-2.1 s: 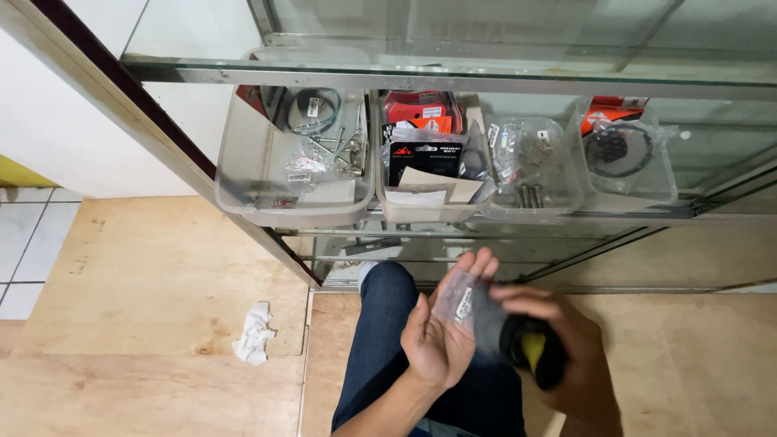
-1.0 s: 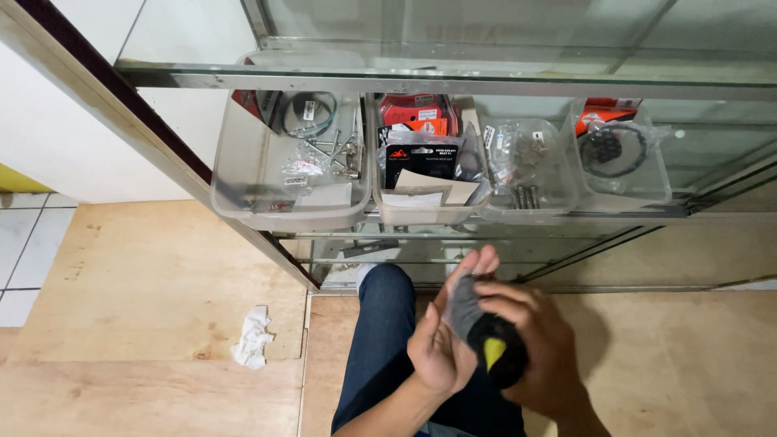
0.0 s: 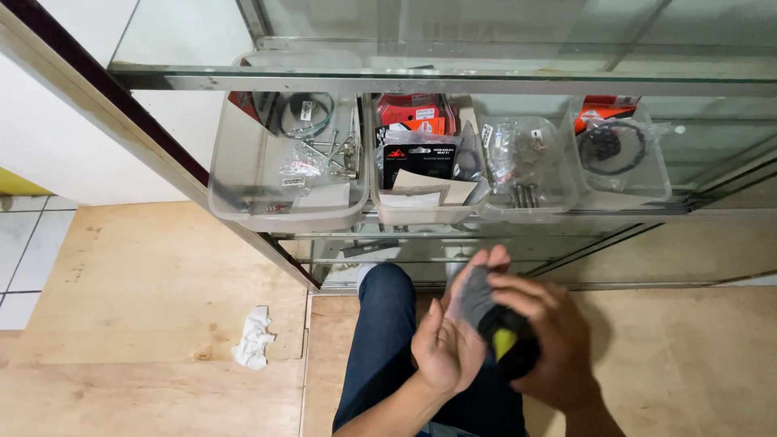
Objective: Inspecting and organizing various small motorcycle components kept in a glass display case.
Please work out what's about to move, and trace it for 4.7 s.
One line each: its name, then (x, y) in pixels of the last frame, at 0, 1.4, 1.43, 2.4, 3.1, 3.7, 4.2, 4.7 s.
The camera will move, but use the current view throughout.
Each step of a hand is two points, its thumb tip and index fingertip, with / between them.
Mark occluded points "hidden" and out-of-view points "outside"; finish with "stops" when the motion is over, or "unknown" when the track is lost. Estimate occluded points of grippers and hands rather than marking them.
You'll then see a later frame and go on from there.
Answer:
gray and black cloth with yellow patch: (499, 325) (520, 319) (517, 309) (504, 333) (495, 329) (493, 320) (507, 294) (506, 276)
small clear bag with green parts: (459, 301) (465, 293) (465, 293) (475, 294) (453, 266) (454, 268) (452, 274) (467, 280)
left hand: (427, 295)/(480, 251) (424, 284)/(479, 244) (424, 285)/(479, 245) (454, 277)/(495, 269) (448, 267)/(466, 233) (433, 263)/(468, 238) (418, 260)/(460, 239) (436, 261)/(474, 246)
right hand: (490, 339)/(500, 300) (510, 330)/(512, 290) (508, 319)/(517, 274) (521, 360)/(514, 289) (493, 341)/(499, 306) (486, 317)/(489, 286) (497, 295)/(497, 266) (496, 277)/(504, 248)

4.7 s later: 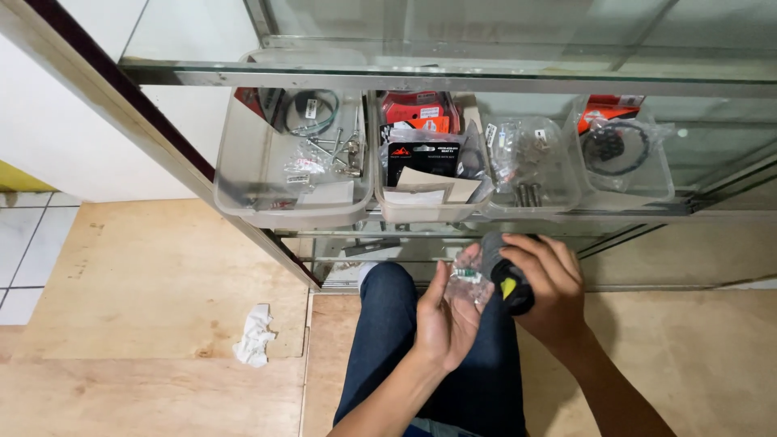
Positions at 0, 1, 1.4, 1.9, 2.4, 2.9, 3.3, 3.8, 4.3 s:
gray and black cloth with yellow patch: (506, 276) (495, 318) (489, 330) (486, 306) (483, 298) (446, 293) (432, 291) stops
small clear bag with green parts: (467, 279) (473, 266) (480, 268) (486, 278) (492, 289) (499, 301) (560, 202) (515, 149) (513, 147)
left hand: (436, 260)/(475, 245) (419, 261)/(478, 238) (451, 275)/(488, 249) (453, 277)/(474, 253) (448, 279)/(470, 257) (480, 284)/(491, 279) (547, 195)/(549, 178) (525, 119)/(514, 108) (531, 128)/(516, 113)
right hand: (496, 277)/(504, 248) (492, 330)/(484, 293) (482, 319)/(481, 294) (486, 303)/(488, 270) (482, 291)/(491, 263) (466, 290)/(466, 280) (431, 295)/(430, 277) stops

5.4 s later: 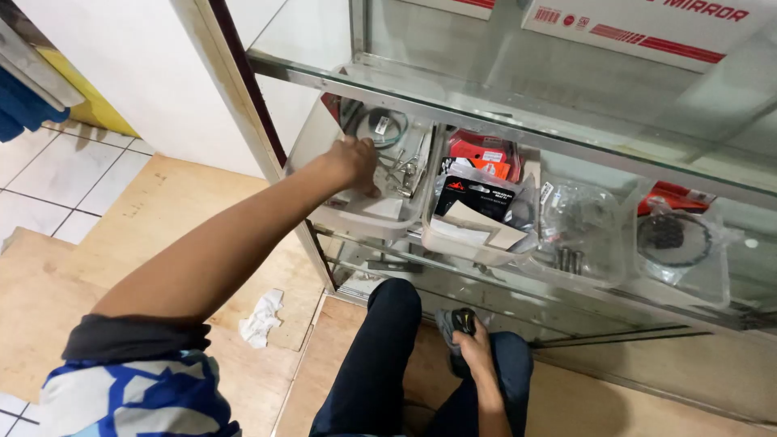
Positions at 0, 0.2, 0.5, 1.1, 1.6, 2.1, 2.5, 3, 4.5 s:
gray and black cloth with yellow patch: (458, 330) (457, 330) (457, 332) (559, 356) (563, 367) (544, 385) (588, 351) (537, 369) (534, 375)
small clear bag with red parts: (360, 169) (357, 168) (360, 133) (463, 305) (539, 316) (532, 322) (524, 346) (506, 335) (507, 339)
left hand: (377, 196)/(362, 152) (368, 184)/(356, 160) (360, 154)/(354, 148) (452, 294)/(475, 277) (521, 308)/(563, 298) (507, 319)/(552, 312) (482, 318)/(536, 311) (477, 316)/(540, 313) (480, 313)/(541, 317)
right hand: (457, 336)/(455, 318) (457, 336)/(455, 319) (456, 337)/(456, 319) (543, 369)/(561, 338) (567, 370)/(556, 343) (547, 387)/(539, 358) (572, 354)/(583, 327) (537, 377)/(523, 350) (536, 380)/(524, 354)

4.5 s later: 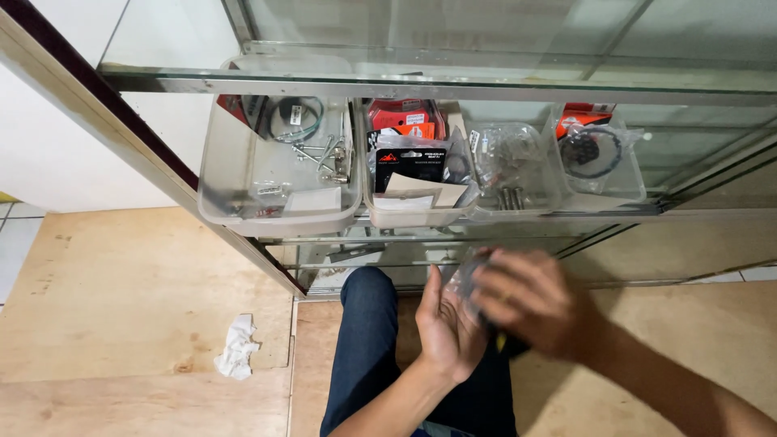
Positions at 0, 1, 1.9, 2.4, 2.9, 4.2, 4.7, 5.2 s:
gray and black cloth with yellow patch: (492, 306) (505, 262) (530, 284) (509, 355) (506, 330) (513, 300) (487, 323) (510, 302)
small clear bag with red parts: (461, 282) (481, 290) (485, 280) (485, 279) (485, 265) (482, 293) (471, 282) (473, 291)
left hand: (430, 267)/(485, 251) (439, 273)/(489, 258) (436, 280)/(493, 253) (427, 272)/(492, 249) (472, 274)/(492, 245) (463, 275)/(493, 254) (447, 278)/(490, 259) (448, 281)/(474, 255)
right hand: (495, 309)/(478, 290) (507, 272)/(494, 246) (522, 310)/(514, 268) (523, 364)/(498, 324) (514, 342)/(499, 299) (518, 312)/(507, 295) (493, 336)/(479, 316) (508, 306)/(502, 283)

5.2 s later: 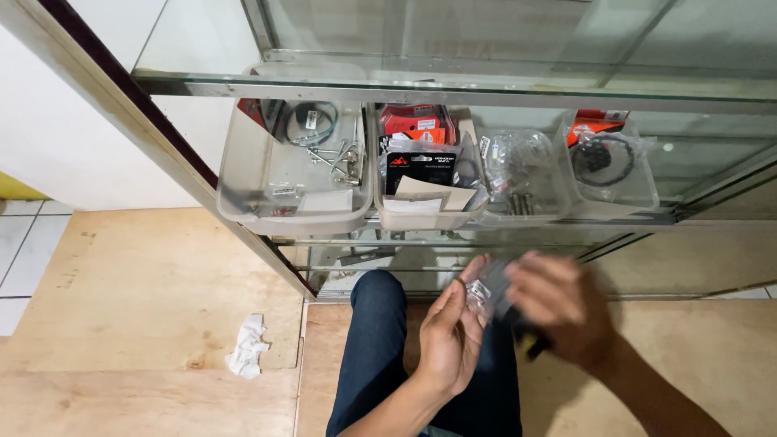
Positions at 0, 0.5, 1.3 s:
gray and black cloth with yellow patch: (516, 306) (527, 288) (489, 315)
right hand: (514, 310)/(509, 288) (514, 293)/(514, 268) (496, 332)/(485, 307)

